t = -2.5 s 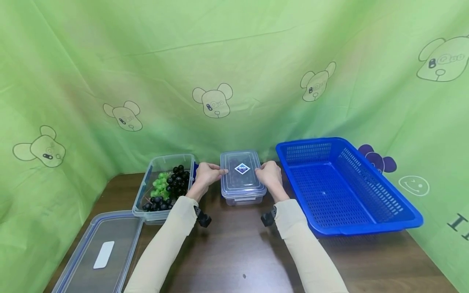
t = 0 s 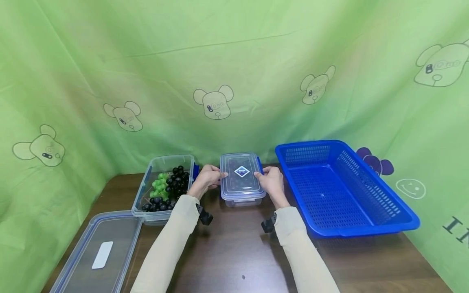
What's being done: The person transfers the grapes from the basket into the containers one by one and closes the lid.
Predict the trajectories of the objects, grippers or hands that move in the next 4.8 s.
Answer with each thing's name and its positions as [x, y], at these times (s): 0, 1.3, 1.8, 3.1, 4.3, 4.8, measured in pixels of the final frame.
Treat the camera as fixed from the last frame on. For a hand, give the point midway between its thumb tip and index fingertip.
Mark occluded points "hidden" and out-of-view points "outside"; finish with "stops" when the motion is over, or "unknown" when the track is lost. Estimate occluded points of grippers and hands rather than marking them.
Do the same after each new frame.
left hand: [237, 174] [233, 173] [233, 173] [234, 173] [219, 162] [138, 184]
right hand: [272, 172] [271, 171] [271, 171] [271, 171] [257, 162] [178, 209]

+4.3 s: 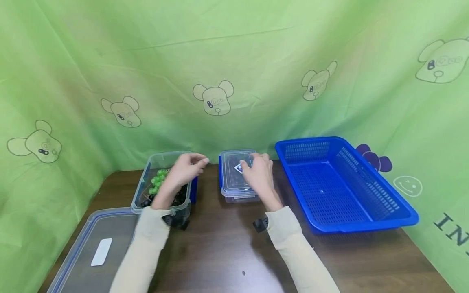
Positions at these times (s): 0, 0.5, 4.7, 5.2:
large clear lid with colorful label: [101, 251] [101, 251] [144, 167] [157, 167]
left hand: [219, 160] [137, 181] [133, 165] [149, 166]
right hand: [257, 159] [179, 207] [182, 167] [193, 167]

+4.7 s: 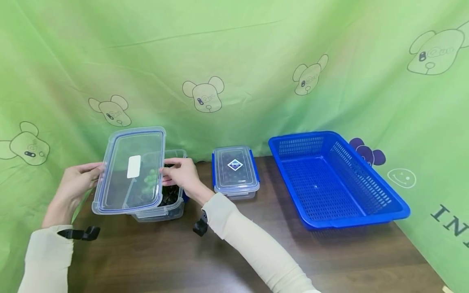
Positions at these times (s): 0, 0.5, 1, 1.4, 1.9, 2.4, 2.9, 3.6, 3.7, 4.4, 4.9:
large clear lid with colorful label: [133, 167] [148, 166] [151, 170] [152, 168] [150, 161] [148, 149] [145, 145] [145, 156] [147, 158] [155, 169] [153, 173]
left hand: [122, 166] [140, 165] [142, 169] [142, 167] [137, 157] [132, 150] [131, 148] [133, 159] [134, 161] [145, 167] [146, 171]
right hand: [173, 166] [185, 166] [188, 169] [189, 168] [188, 159] [187, 148] [187, 146] [192, 154] [191, 155] [193, 161] [190, 166]

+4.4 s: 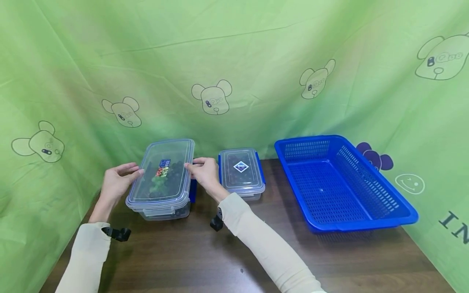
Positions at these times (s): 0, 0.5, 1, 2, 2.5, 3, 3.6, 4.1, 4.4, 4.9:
left hand: [153, 166] [154, 170] [155, 171] [157, 174] stops
right hand: [200, 162] [197, 167] [198, 168] [200, 171] stops

